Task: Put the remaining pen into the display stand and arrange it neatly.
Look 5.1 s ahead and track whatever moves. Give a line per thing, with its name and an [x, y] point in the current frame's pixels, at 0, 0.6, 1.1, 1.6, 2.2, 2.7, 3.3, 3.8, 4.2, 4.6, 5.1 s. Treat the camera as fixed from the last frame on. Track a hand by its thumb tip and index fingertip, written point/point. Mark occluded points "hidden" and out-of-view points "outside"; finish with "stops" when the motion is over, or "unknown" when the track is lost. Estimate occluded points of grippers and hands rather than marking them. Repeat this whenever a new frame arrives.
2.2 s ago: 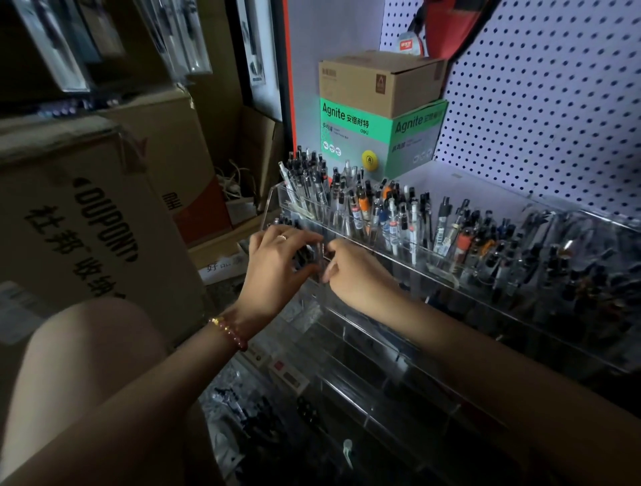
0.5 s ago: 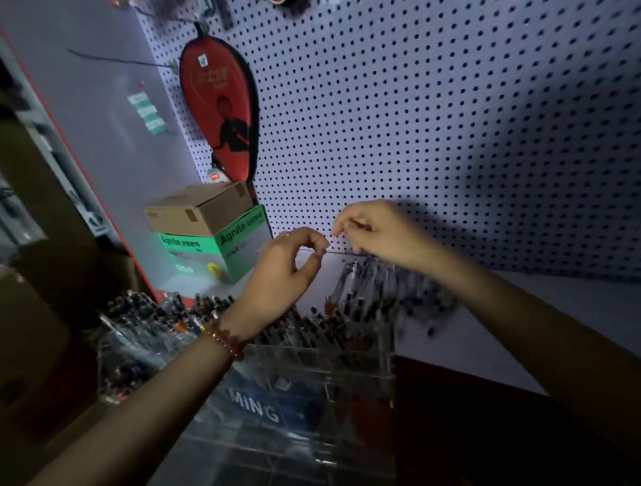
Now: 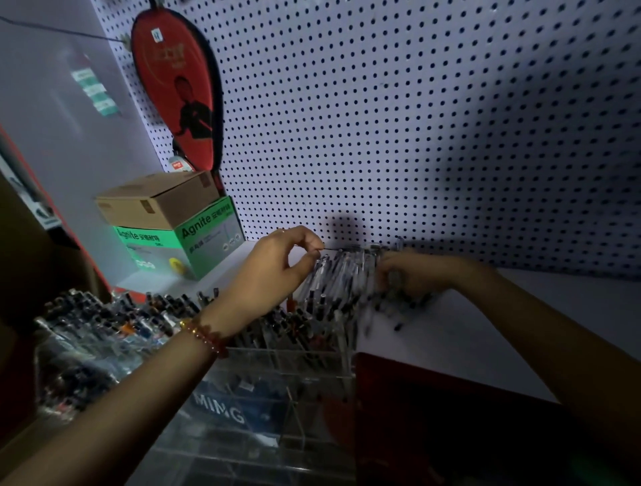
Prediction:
bunch of clear gel pens: [393, 281] [356, 233] [258, 224] [214, 248] [69, 367] [116, 389] [118, 403] stops
left hand: [314, 249]/[323, 248] [305, 242]/[312, 244] [252, 184]/[280, 180] [233, 243]/[224, 250] [73, 333]/[124, 334] [80, 391]/[87, 391] [91, 408]/[96, 378] [118, 405]/[104, 363] [112, 405]/[108, 372] [111, 410]/[104, 369] [112, 410]/[103, 371]
right hand: [409, 280]/[385, 291] [359, 236]/[343, 239] [277, 262]/[239, 256] [215, 220]/[211, 217] [64, 345]/[50, 322] [92, 365]/[110, 351] [108, 409]/[124, 389] [134, 404]/[144, 410] [122, 409]/[136, 408] [129, 397]/[137, 403] [122, 402]/[135, 404]

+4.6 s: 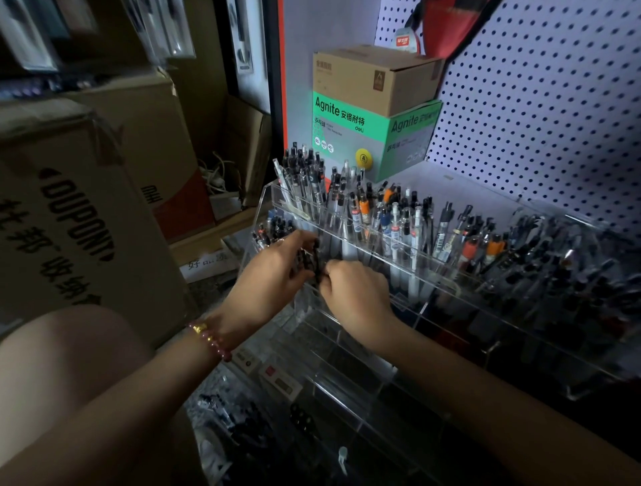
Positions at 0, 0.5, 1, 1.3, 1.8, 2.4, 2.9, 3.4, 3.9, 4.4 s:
bunch of clear pens with frosted grips: hidden hidden hidden hidden hidden hidden hidden [611, 264] outside [481, 133]
left hand: [312, 271]/[316, 233] [311, 271]/[315, 234] [309, 254]/[309, 230] [310, 263]/[313, 232] [315, 261]/[323, 230] [349, 185]/[353, 189] [597, 194]/[604, 201] [580, 208]/[587, 214] outside [508, 94]/[534, 74]
right hand: [327, 267]/[327, 275] [321, 268]/[325, 274] [324, 265]/[325, 265] [326, 265]/[327, 266] [323, 268]/[323, 265] [420, 222]/[393, 223] outside/[633, 191] [624, 270]/[597, 263] outside [532, 220]/[551, 145]

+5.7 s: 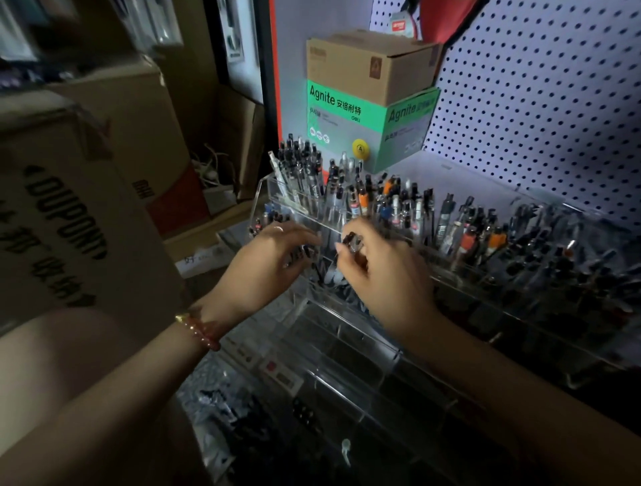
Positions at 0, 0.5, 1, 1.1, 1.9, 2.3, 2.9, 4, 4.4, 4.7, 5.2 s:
bunch of clear pens with frosted grips: [343, 261] [337, 275] [325, 260] [322, 258] [319, 261] [320, 262] hidden hidden hidden hidden hidden
left hand: [310, 259]/[320, 243] [316, 270]/[314, 257] [329, 280]/[329, 240] [327, 278]/[330, 241] [315, 265]/[311, 233] [312, 262]/[314, 234] [508, 119]/[511, 124] [517, 175]/[517, 186] [514, 174]/[513, 187] [515, 174]/[514, 187] [527, 152]/[515, 142]
right hand: [339, 239]/[345, 239] [352, 272]/[347, 251] [329, 261]/[327, 246] [326, 255]/[326, 244] [320, 266]/[320, 239] [320, 265]/[322, 250] outside/[624, 32] [544, 234]/[530, 232] [552, 237]/[532, 237] [551, 231]/[534, 240] [526, 135]/[531, 131]

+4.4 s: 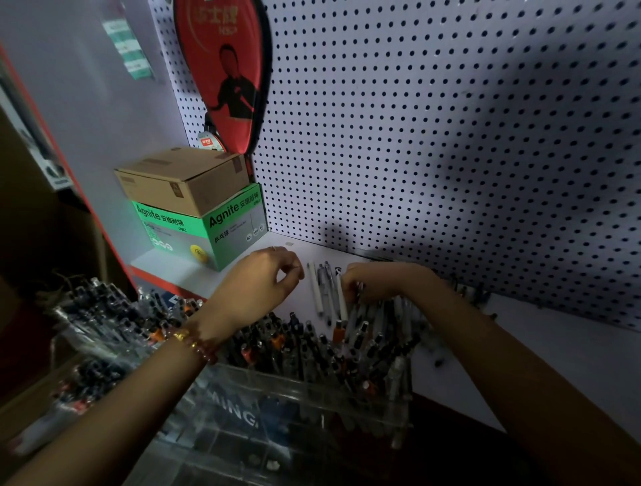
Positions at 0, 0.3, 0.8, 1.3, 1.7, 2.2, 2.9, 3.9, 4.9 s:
clear retractable pen: hidden hidden [290, 263] [272, 232] [275, 229] [271, 195] [73, 277] [129, 414] [138, 411]
white pen: [316, 289] [316, 289] [316, 289] [322, 290] [332, 274] [284, 179] [1, 289] [120, 424] hidden
left hand: [297, 267]/[301, 277] [298, 266]/[302, 276] [294, 251]/[276, 249] [271, 243]/[264, 247] [274, 243]/[265, 248] [281, 215]/[281, 203] [95, 321]/[104, 329] [116, 420]/[110, 394] [132, 421]/[119, 375]
right hand: [366, 295]/[353, 299] [362, 291]/[354, 302] [297, 232]/[292, 233] [304, 294]/[316, 283] [320, 271]/[323, 270] [275, 179]/[269, 155] [51, 262]/[85, 260] [120, 424]/[152, 395] [141, 418]/[152, 395]

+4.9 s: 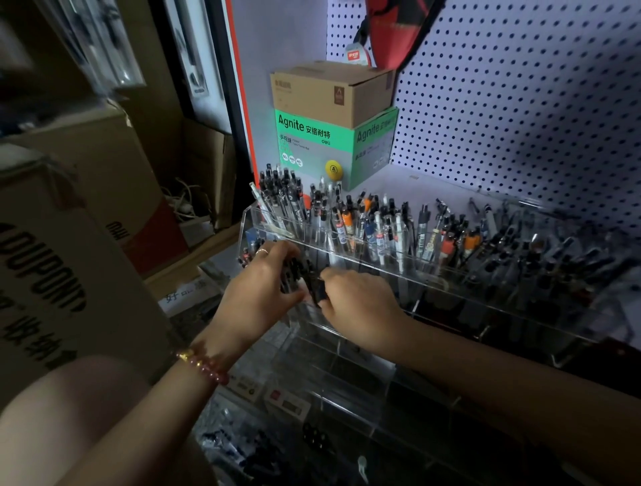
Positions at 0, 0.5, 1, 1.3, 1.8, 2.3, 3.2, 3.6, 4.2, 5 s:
cow-print pen and clear pen pair: [516, 223] [516, 223] [516, 223] [508, 228] [544, 155] [508, 64] [334, 166] [327, 262] [323, 294] [322, 286]
left hand: [307, 291]/[300, 250] [350, 183]/[349, 162] [497, 159]/[493, 166] [485, 183]/[486, 189] [489, 167]/[489, 175] [484, 82]/[478, 106] [313, 209]/[333, 210] [290, 252]/[297, 244] [303, 271]/[305, 262] [311, 275]/[302, 263]
right hand: [318, 289]/[322, 275] [386, 129]/[384, 147] [523, 199]/[494, 204] [508, 227]/[479, 228] [504, 170]/[504, 171] [468, 117]/[444, 103] [325, 150]/[325, 177] [313, 251]/[344, 266] [321, 301]/[338, 306] [316, 286]/[326, 280]

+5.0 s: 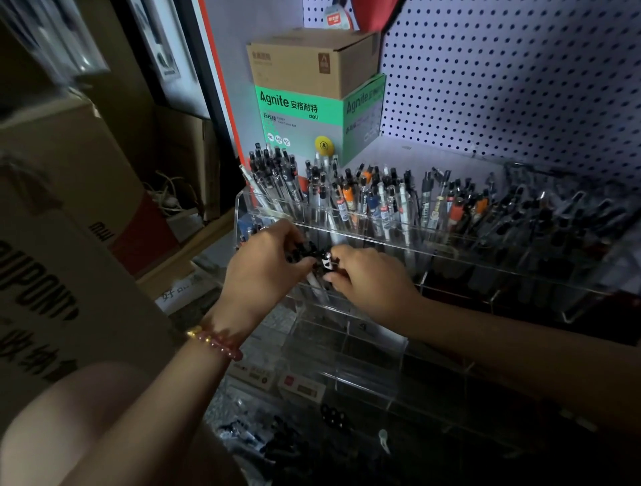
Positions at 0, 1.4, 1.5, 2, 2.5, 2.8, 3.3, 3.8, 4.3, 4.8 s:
pair of clear pens with frosted grips: hidden hidden hidden [529, 183] [493, 64] [410, 129] [387, 188] [361, 215] [337, 263] [330, 271]
left hand: [315, 257]/[304, 245] [517, 139]/[530, 141] [516, 141]/[529, 145] [512, 139]/[524, 144] [490, 32]/[515, 39] [408, 70]/[423, 70] [387, 188]/[377, 195] [323, 216]/[327, 205] [311, 271]/[317, 233] [331, 282]/[307, 240]
right hand: [321, 268]/[330, 261] [532, 206]/[493, 197] [524, 209]/[498, 200] [536, 163]/[521, 170] [503, 131]/[459, 104] [447, 206]/[406, 113] [372, 192]/[359, 173] [352, 181]/[369, 179] [327, 261]/[335, 248] [343, 284]/[342, 275]

